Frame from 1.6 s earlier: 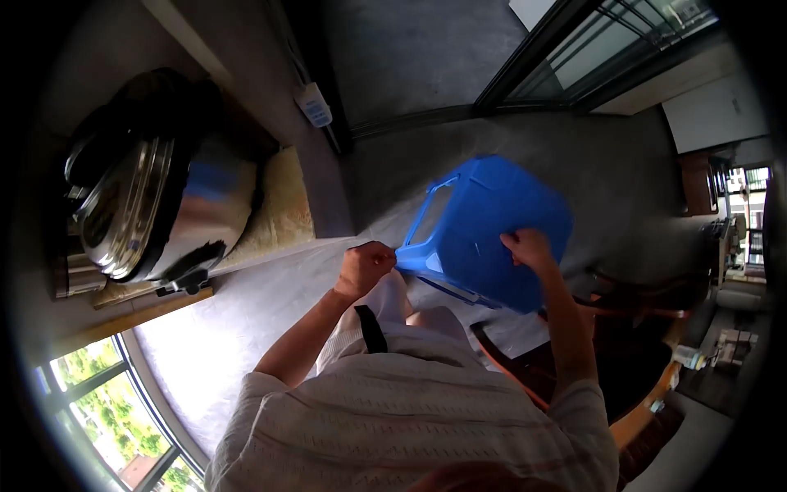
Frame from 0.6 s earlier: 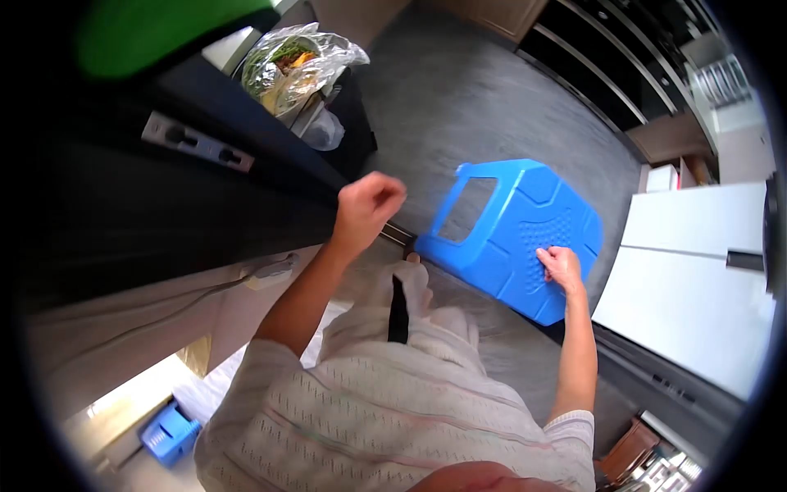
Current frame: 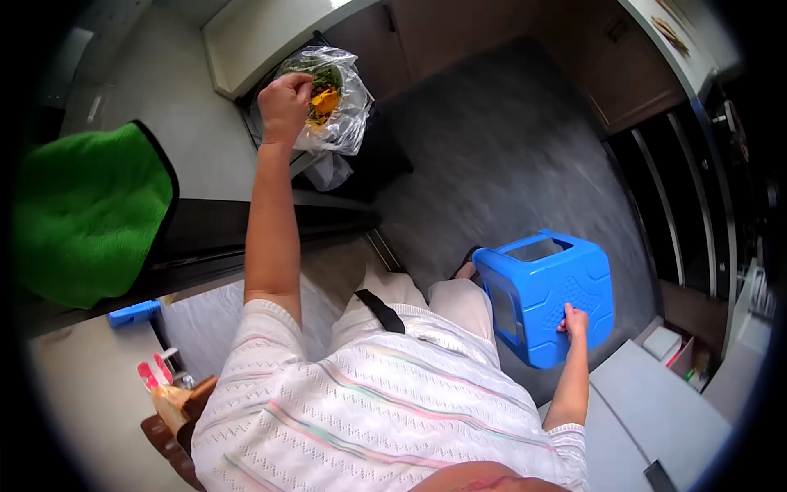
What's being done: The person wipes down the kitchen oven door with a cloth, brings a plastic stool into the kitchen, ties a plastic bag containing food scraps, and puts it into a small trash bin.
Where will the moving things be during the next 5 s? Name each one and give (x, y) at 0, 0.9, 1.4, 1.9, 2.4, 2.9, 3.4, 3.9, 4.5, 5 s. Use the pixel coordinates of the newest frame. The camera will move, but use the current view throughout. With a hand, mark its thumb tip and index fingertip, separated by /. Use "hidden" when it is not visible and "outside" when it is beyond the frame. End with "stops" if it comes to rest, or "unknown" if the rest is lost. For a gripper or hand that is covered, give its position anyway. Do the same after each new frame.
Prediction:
blue plastic stool: (545, 295) (586, 195) (598, 167) (597, 159) (559, 164) stops
left hand: (308, 81)/(307, 78) (299, 67)/(295, 70) (400, 19)/(395, 18) outside outside outside outside outside outside outside
right hand: (566, 303)/(562, 317) (610, 210)/(607, 227) (610, 184)/(607, 195) (612, 176)/(610, 180) (584, 3)/(581, 6) outside outside outside outside outside

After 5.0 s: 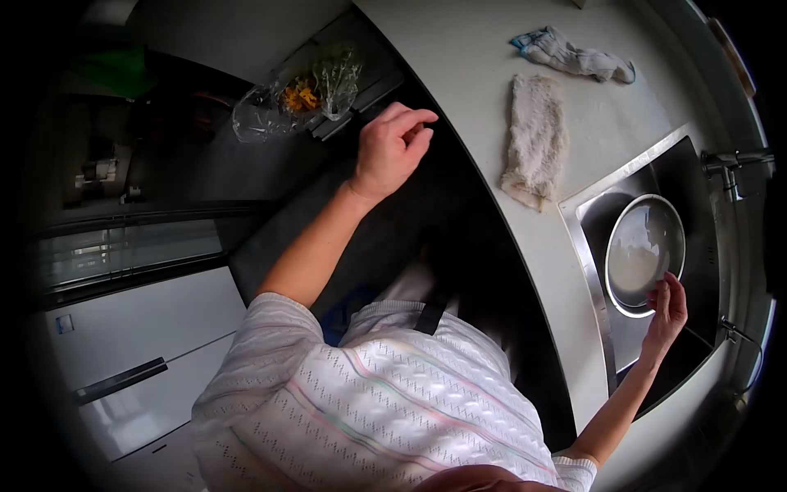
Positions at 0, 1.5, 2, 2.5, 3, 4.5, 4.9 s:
clear plastic bag of food scraps: (307, 92) (260, 76) (277, 74) (289, 83) (300, 75) (310, 79) (313, 77)
left hand: (425, 132)/(430, 118) (171, 48)/(171, 53) (203, 33)/(211, 26) (249, 32)/(248, 33) (264, 44)/(274, 47) (277, 51)/(271, 48) (276, 70)/(276, 65)
right hand: (662, 285)/(662, 274) outside (236, 12)/(235, 10) (257, 40)/(250, 38) (263, 27)/(259, 26) (282, 45)/(285, 47) (300, 29)/(302, 27)

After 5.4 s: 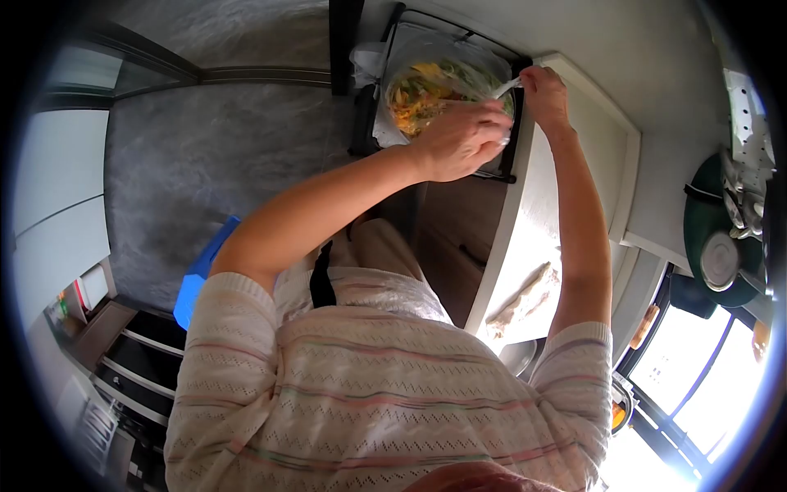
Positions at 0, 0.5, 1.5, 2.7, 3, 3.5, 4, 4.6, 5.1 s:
clear plastic bag of food scraps: (443, 96) (449, 104) (441, 107) (452, 119) stops
left hand: (498, 145)/(491, 141) (466, 126)/(462, 142) (493, 102)/(487, 97) (503, 85)/(494, 98) (511, 97)/(495, 94) (502, 90)/(495, 102) (489, 85)/(486, 86) (480, 86)/(482, 79) (483, 84)/(481, 79)
right hand: (524, 75)/(524, 73) (529, 74)/(531, 75) (506, 82)/(505, 82) (535, 82)/(529, 71) (528, 64)/(522, 52) (532, 74)/(527, 62) (522, 98)/(514, 91) (484, 95)/(483, 90) (488, 94)/(481, 86)

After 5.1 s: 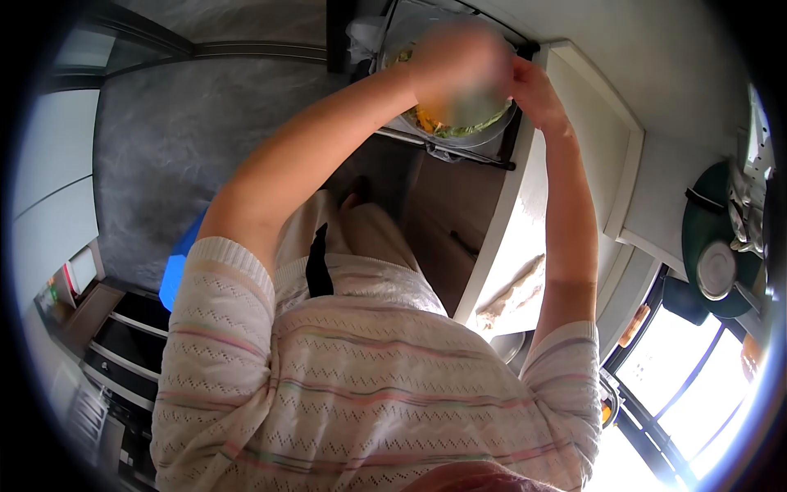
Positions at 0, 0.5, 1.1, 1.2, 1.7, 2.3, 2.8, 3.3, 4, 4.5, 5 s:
clear plastic bag of food scraps: (453, 98) (452, 100) (457, 96) (455, 96) (449, 92) (442, 78) (483, 87) (552, 109) (529, 114) (533, 120) (526, 104)
left hand: (489, 64)/(487, 58) (476, 72)/(472, 57) (470, 60)/(465, 55) (471, 53)/(464, 52) (480, 48)/(472, 49) (501, 94)/(506, 87) (354, 122)/(359, 117) (414, 135)/(425, 135) (450, 47)/(461, 59) (458, 47)/(456, 46) (459, 42)/(459, 43)
right hand: (494, 75)/(486, 67) (498, 74)/(494, 67) (484, 113)/(484, 112) (483, 114)/(486, 114) (476, 113)/(482, 114) (490, 94)/(490, 80) (560, 72)/(549, 67) (679, 126)/(653, 118) (655, 139)/(630, 132) (647, 140)/(623, 134) (633, 114)/(605, 111)

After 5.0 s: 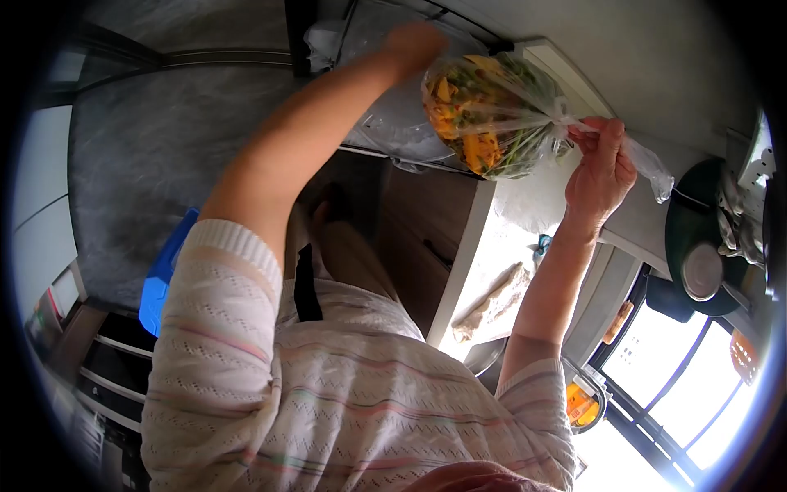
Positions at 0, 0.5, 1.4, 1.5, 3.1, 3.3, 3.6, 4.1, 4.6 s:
clear plastic bag of food scraps: (497, 116) (429, 96) (439, 103) (438, 103) hidden hidden hidden hidden hidden
left hand: (425, 45)/(425, 45) (481, 124)/(484, 119) (442, 115)/(444, 111) (439, 110)/(441, 105) unknown
right hand: (619, 126)/(588, 121) (518, 74)/(494, 84) (501, 64)/(477, 76) (503, 66)/(479, 77) unknown

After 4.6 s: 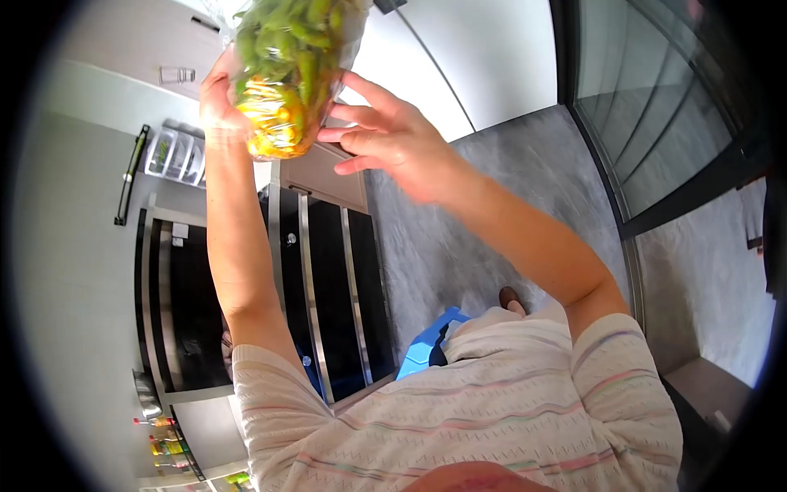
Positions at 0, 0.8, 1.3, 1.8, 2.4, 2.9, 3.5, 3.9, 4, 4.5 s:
clear plastic bag of food scraps: (293, 69) (343, 176) (357, 193) (374, 207) (374, 206) (371, 204) (395, 198) (402, 205) (401, 205) (416, 210)
small white trash bin: (369, 138) (369, 138) (369, 138) (368, 133) (373, 156) (397, 200) (378, 193) stops
left hand: (232, 56)/(256, 35) (320, 180)/(326, 181) (345, 198)/(350, 197) (372, 213)/(377, 210) (372, 213)/(375, 210) (370, 208)/(373, 205) (396, 208)/(398, 205) (406, 208)/(409, 210) (407, 207)/(411, 208) (421, 208)/(425, 210)
right hand: (345, 134)/(346, 80) (368, 170)/(365, 175) (369, 173)/(372, 178) (367, 128)/(363, 122) (378, 158)/(378, 157) (409, 202)/(412, 202) (391, 183)/(400, 188) (404, 192)/(407, 192) (404, 192)/(405, 190) (422, 181)/(421, 181)

